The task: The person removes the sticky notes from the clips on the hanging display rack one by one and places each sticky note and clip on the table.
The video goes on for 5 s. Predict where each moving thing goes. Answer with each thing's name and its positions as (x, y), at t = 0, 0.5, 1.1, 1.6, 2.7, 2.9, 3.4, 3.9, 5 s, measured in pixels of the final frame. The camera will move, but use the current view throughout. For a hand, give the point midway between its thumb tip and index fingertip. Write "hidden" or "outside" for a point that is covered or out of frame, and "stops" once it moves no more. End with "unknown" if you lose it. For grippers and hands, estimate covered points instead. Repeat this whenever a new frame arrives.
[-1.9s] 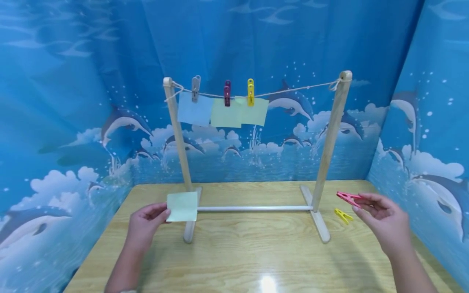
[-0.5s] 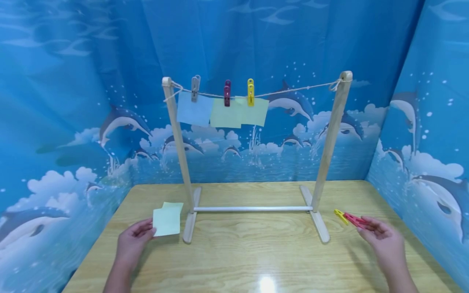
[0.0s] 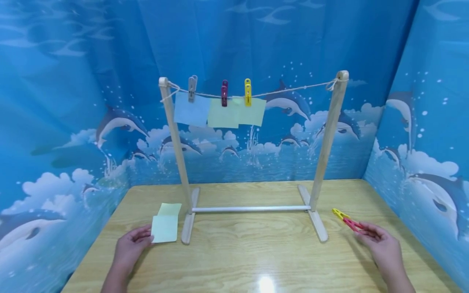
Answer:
left hand: (151, 232) (153, 235) (155, 237) (153, 235) (161, 221) (164, 219) (174, 215) (182, 211) (209, 192)
right hand: (355, 230) (357, 232) (362, 232) (361, 231) (347, 215) (344, 213) (339, 213) (332, 210) (321, 190)

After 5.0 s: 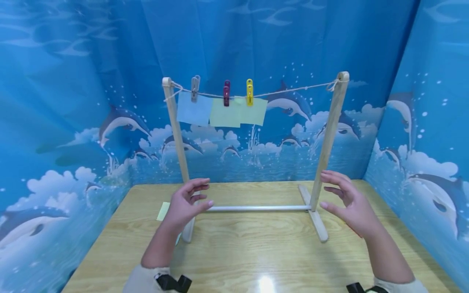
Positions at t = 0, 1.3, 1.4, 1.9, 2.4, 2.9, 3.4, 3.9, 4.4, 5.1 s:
yellow clothespin: (250, 93) (250, 93) (250, 93) (250, 93) (250, 93) (250, 93) (250, 93) (250, 95) (251, 97) (260, 90)
pale green sticky note: (252, 112) (252, 112) (252, 112) (252, 112) (252, 112) (252, 112) (252, 112) (252, 114) (252, 117) (259, 124)
left hand: (210, 190) (235, 158) (239, 158) (252, 150) (257, 141) (256, 130) (259, 124) (255, 126) (253, 128) (256, 137)
right hand: (322, 190) (299, 139) (297, 134) (282, 110) (267, 95) (253, 85) (251, 83) (250, 88) (250, 93) (261, 79)

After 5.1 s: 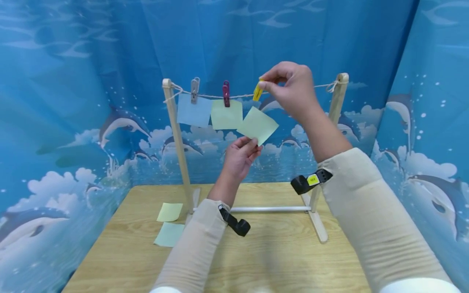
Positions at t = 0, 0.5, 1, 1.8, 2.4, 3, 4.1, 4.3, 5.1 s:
yellow clothespin: (259, 91) (265, 88) (275, 101) (287, 132) (300, 156) (317, 172) (343, 196) (346, 199) (369, 213)
pale green sticky note: (258, 125) (265, 136) (266, 146) (243, 155) (226, 164) (211, 183) (179, 198) (175, 202) (155, 214)
left hand: (255, 138) (258, 146) (257, 154) (232, 158) (214, 166) (197, 186) (167, 204) (162, 208) (140, 223)
right hand: (260, 81) (268, 77) (278, 93) (289, 132) (301, 154) (321, 171) (346, 198) (350, 201) (371, 216)

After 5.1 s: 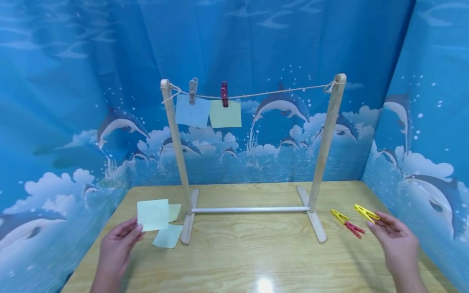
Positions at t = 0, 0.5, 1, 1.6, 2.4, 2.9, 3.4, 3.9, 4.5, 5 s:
yellow clothespin: (366, 213) (374, 219) (375, 217) (371, 223) (364, 225) stops
pale green sticky note: (153, 215) (143, 217) (144, 221) (149, 228) (144, 229) (141, 231) (136, 236) stops
left hand: (138, 224) (127, 228) (128, 231) (132, 237) (128, 240) (123, 240) (123, 241) (127, 234) (138, 223) (146, 217)
right hand: (369, 216) (377, 221) (376, 221) (375, 228) (370, 227) (369, 227) (373, 224) (367, 216) (357, 213) (350, 207)

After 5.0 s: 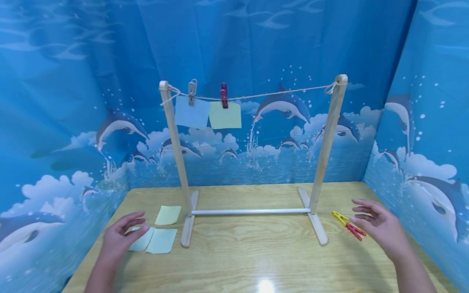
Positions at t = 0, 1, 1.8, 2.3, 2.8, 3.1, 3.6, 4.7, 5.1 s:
left hand: (146, 219) (166, 208) (189, 193) (198, 180) (209, 164) (215, 155) (221, 139) (224, 125) (226, 128)
right hand: (351, 208) (337, 205) (316, 182) (305, 165) (288, 144) (276, 129) (248, 107) (220, 94) (230, 88)

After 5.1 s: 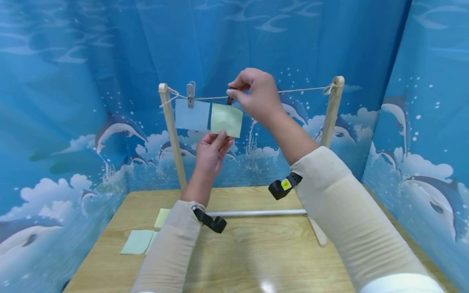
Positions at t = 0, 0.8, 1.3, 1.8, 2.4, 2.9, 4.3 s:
maroon clothespin: (231, 98) (246, 113) (253, 127) (272, 144) (281, 161) (290, 174) (329, 209)
pale green sticky note: (226, 120) (231, 139) (233, 145) (235, 158) (234, 171) (226, 188) (188, 217)
left hand: (224, 129) (223, 144) (223, 150) (223, 160) (222, 170) (213, 183) (176, 206)
right hand: (228, 90) (246, 109) (254, 127) (272, 146) (284, 163) (296, 176) (334, 212)

